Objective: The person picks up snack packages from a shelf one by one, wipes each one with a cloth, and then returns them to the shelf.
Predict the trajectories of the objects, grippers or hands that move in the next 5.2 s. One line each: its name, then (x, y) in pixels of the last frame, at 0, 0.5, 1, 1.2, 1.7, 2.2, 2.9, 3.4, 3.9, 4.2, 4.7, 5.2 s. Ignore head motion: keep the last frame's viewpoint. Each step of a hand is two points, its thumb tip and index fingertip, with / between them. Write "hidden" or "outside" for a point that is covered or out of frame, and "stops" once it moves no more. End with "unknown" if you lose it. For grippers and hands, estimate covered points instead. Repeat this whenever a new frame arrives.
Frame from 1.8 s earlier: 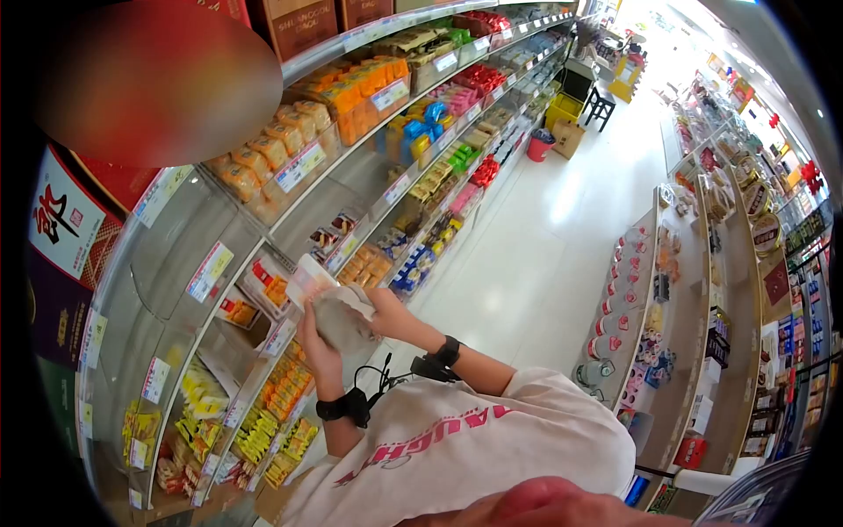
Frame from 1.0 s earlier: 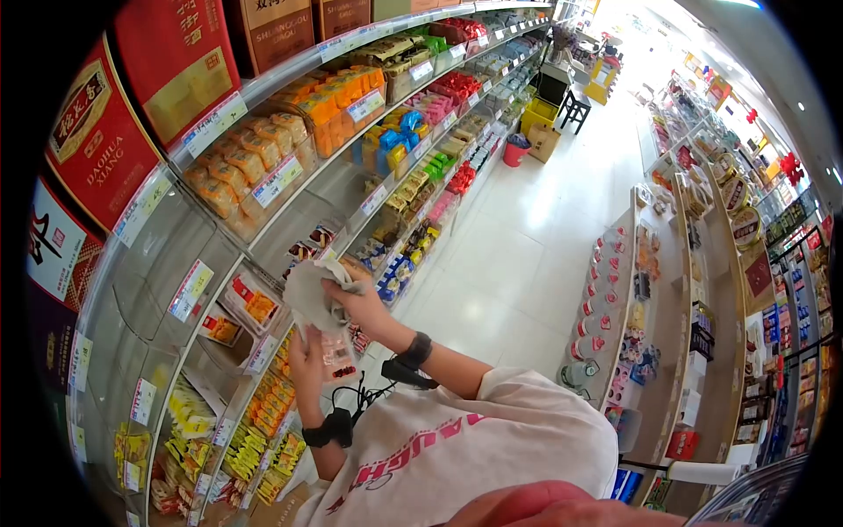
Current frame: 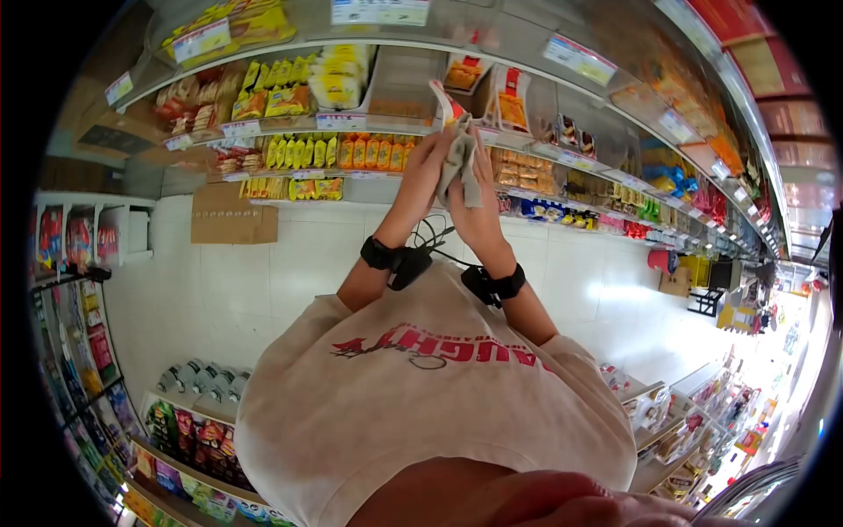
gray cloth: (460, 163) (446, 159) (508, 141) (514, 131) (501, 103) (482, 89) (515, 96) (455, 137) (469, 152) (480, 178) (581, 171) (632, 205)
white and orange snack package: (448, 111) (439, 117) (491, 98) (518, 100) stops
white and orange snack package: (462, 74) (462, 74) (462, 74) (462, 74) (462, 74) (462, 87) (462, 112) (420, 114) (455, 118) (472, 118) (526, 144) (567, 170)
left hand: (444, 128)/(462, 139) (420, 134)/(430, 129) (489, 112)/(488, 111) (512, 102)/(510, 98) (480, 70)/(475, 48) (468, 70)/(455, 51) (464, 85)/(460, 89) (396, 104)/(390, 97) (455, 133)/(467, 134) (470, 118)/(481, 121) (528, 154)/(522, 165) (575, 175)/(564, 178)
right hand: (455, 172)/(469, 134) (442, 152)/(446, 147) (514, 148)/(527, 127) (519, 149)/(532, 116) (508, 111)/(503, 104) (492, 74)/(498, 61) (496, 89)/(499, 89) (438, 145)/(444, 132) (467, 147)/(483, 126) (482, 176)/(483, 169) (591, 179)/(579, 173) (613, 201)/(619, 183)

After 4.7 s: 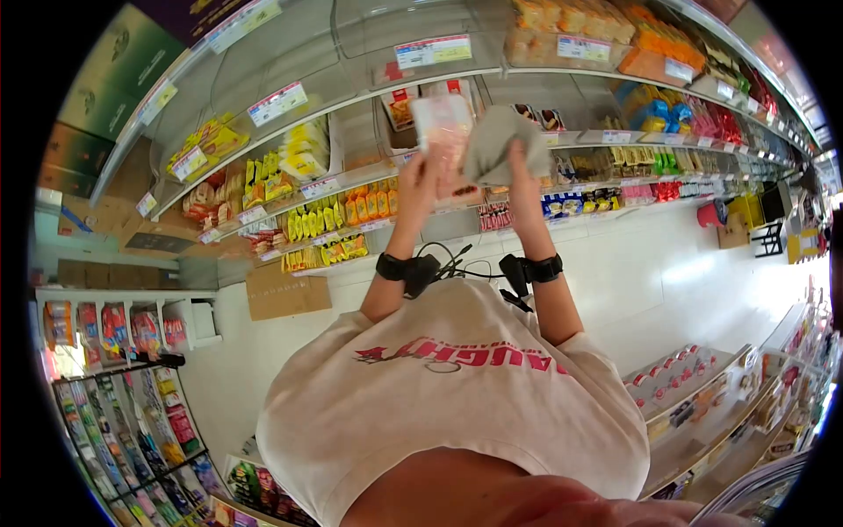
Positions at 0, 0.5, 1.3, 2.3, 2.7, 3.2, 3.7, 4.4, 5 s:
gray cloth: (503, 144) (569, 149) (506, 136) (429, 164) (403, 184) (445, 124) (414, 110) (429, 110) (352, 190)
white and orange snack package: (447, 145) (492, 149) (477, 182) (378, 161) (412, 133) (450, 107) stops
white and orange snack package: (400, 107) (400, 107) (400, 107) (400, 107) (400, 107) (400, 107) (402, 118) (404, 138) (338, 186)
left hand: (436, 152)/(444, 164) (483, 149)/(483, 157) (479, 182)/(481, 168) (373, 185)/(382, 178) (392, 143)/(416, 146) (433, 104)/(428, 101) (400, 103)/(394, 92) (386, 110)/(382, 109) (308, 170)/(312, 167)
right hand: (510, 145)/(509, 146) (536, 153)/(548, 135) (492, 140)/(489, 130) (408, 171)/(415, 155) (407, 190)/(404, 153) (438, 132)/(445, 125) (407, 94)/(407, 97) (427, 97)/(422, 105) (341, 205)/(347, 191)

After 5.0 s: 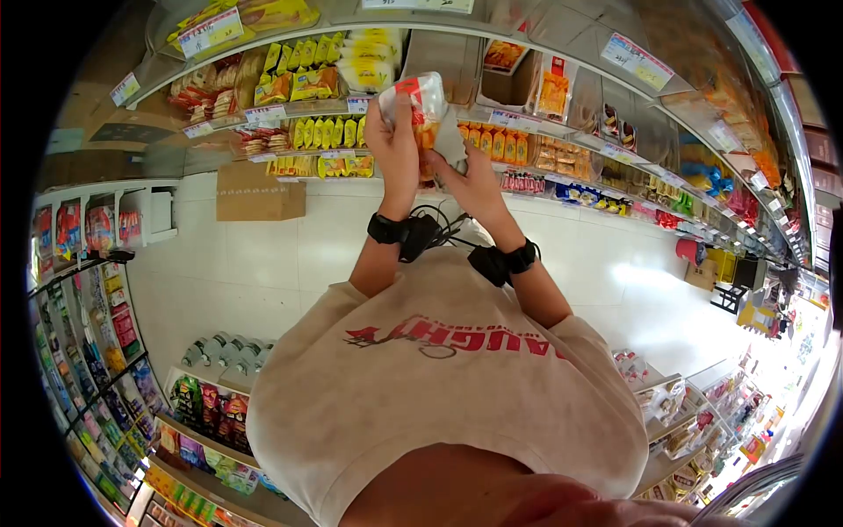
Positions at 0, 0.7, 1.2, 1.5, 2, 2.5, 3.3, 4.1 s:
gray cloth: (449, 142) (544, 131) (569, 173) (631, 179) (657, 198) (625, 189) (550, 185) (547, 156)
white and orange snack package: (418, 121) (508, 119) (542, 122) (566, 149) (590, 188) (595, 150) (516, 146) (483, 127)
left hand: (407, 98)/(408, 93) (514, 141)/(521, 145) (557, 146)/(557, 144) (594, 169)/(590, 155) (618, 207)/(616, 192) (613, 180)/(604, 147) (536, 143)/(535, 147) (482, 134)/(485, 122)
right hand: (431, 157)/(438, 139) (534, 137)/(560, 108) (566, 185)/(563, 172) (630, 183)/(616, 175) (660, 196)/(651, 183) (621, 193)/(623, 179) (542, 184)/(538, 175) (554, 149)/(543, 149)

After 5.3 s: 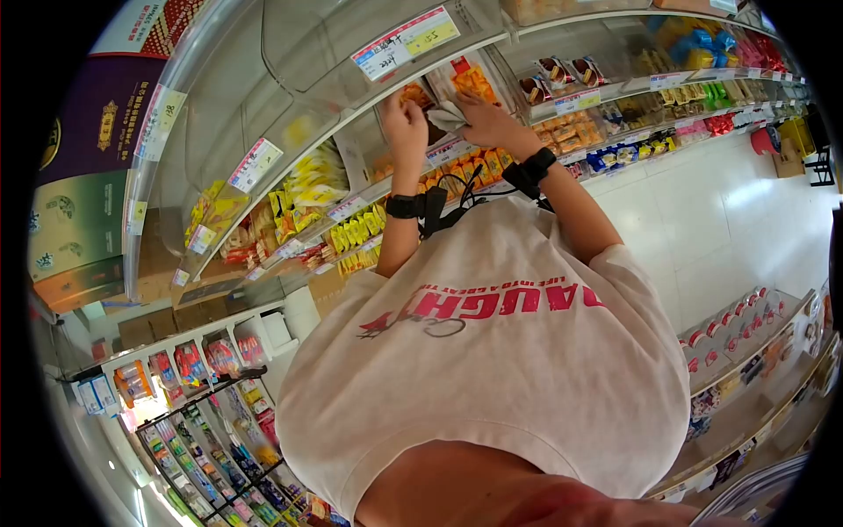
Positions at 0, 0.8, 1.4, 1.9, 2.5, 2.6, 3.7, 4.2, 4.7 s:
gray cloth: (447, 117) (448, 91) (368, 170) (395, 199) (395, 196) (407, 205) (518, 144) (517, 140) (466, 157)
white and orange snack package: (414, 96) (414, 115) (372, 192) (370, 182) (388, 166) (384, 167) (479, 167) (478, 169) (467, 222)
left hand: (413, 103)/(402, 87) (407, 112)/(401, 110) (342, 186)/(339, 181) (349, 206)/(343, 199) (383, 182)/(400, 179) (374, 180)/(392, 176) (483, 177)/(476, 165) (473, 168)/(430, 136) (446, 174)/(471, 168)
right hand: (457, 119)/(457, 95) (440, 85)/(451, 73) (350, 177)/(361, 162) (407, 214)/(392, 188) (401, 206)/(390, 171) (420, 214)/(405, 178) (506, 137)/(501, 130) (496, 150)/(496, 142) (463, 161)/(457, 140)

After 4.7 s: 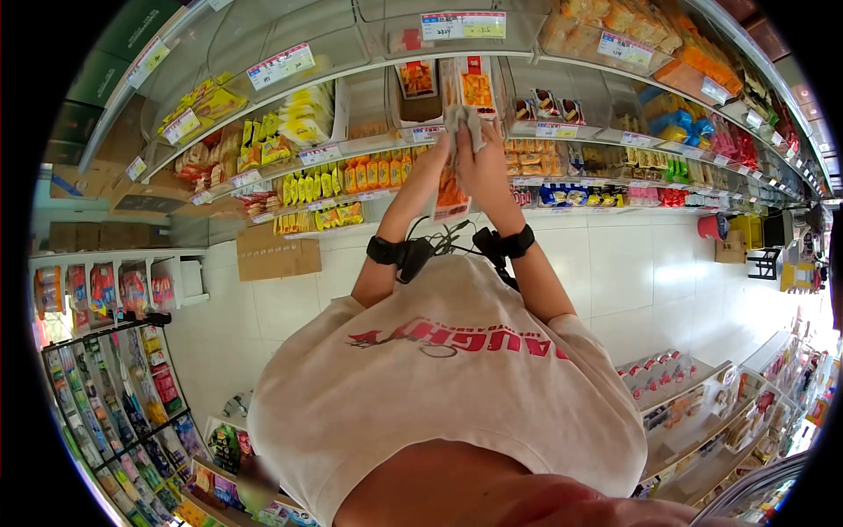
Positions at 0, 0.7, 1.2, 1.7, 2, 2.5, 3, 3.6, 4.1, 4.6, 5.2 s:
gray cloth: (462, 132) (478, 135) (412, 174) (425, 162) (474, 135) (470, 93) (457, 71) (483, 75) (434, 87) (376, 152) (403, 130)
white and orange snack package: (452, 178) (418, 146) (354, 156) (392, 150) (412, 128) (476, 83) stops
white and orange snack package: (416, 78) (416, 78) (416, 78) (416, 78) (416, 78) (416, 78) (417, 81) (418, 84) (409, 117) (358, 132) (373, 144)
left hand: (446, 135)/(461, 143) (392, 139)/(413, 148) (322, 155)/(340, 148) (377, 155)/(385, 154) (409, 138)/(410, 132) (458, 88)/(456, 76) (413, 68)/(409, 60) (410, 71)/(406, 68) (388, 89)/(387, 89) (327, 113)/(336, 114) (354, 130)/(374, 137)
right hand: (459, 133)/(459, 117) (461, 134)/(463, 132) (406, 185)/(405, 165) (395, 169)/(404, 155) (452, 130)/(459, 121) (465, 98)/(472, 80) (441, 63)/(440, 54) (464, 63)/(463, 61) (434, 75)/(427, 78) (373, 149)/(381, 135) (402, 134)/(409, 114)

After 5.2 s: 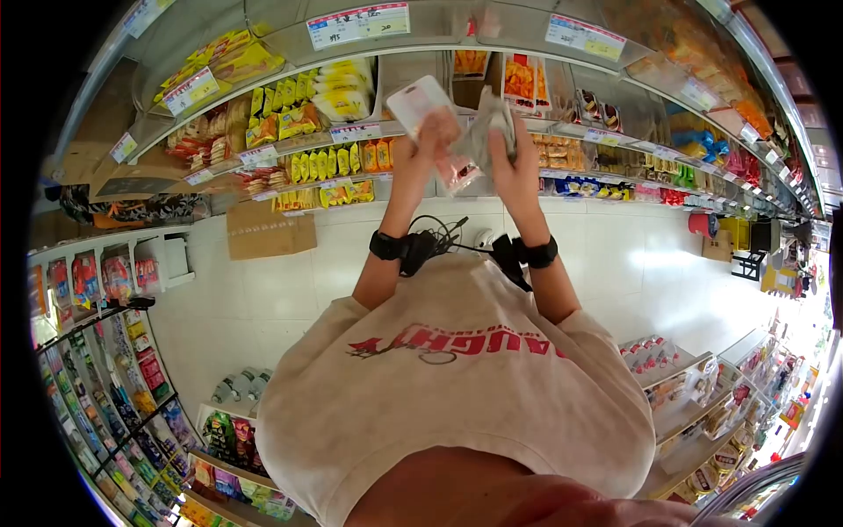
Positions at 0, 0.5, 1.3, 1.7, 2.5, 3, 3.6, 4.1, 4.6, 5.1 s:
gray cloth: (491, 128) (526, 132) (604, 146) (608, 147) (543, 163) (525, 153) (519, 116) (501, 114) (516, 97) hidden
white and orange snack package: (435, 132) (495, 119) (541, 115) (562, 163) (538, 117) (476, 123) (474, 142) (493, 106) (542, 85) (549, 85)
left hand: (433, 118)/(450, 127) (507, 122)/(508, 121) (554, 127)/(549, 109) (565, 175)/(566, 154) (541, 123)/(550, 132) (468, 108)/(478, 105) (463, 168)/(470, 159) (487, 119)/(492, 122) (505, 73)/(500, 55) (486, 50)/(482, 39)
right hand: (492, 134)/(497, 111) (518, 147)/(517, 132) (604, 147)/(597, 132) (605, 143)/(596, 132) (546, 166)/(561, 133) (519, 158)/(524, 139) (511, 113)/(507, 105) (500, 130)/(510, 108) (522, 105)/(526, 90) (496, 52)/(494, 37)

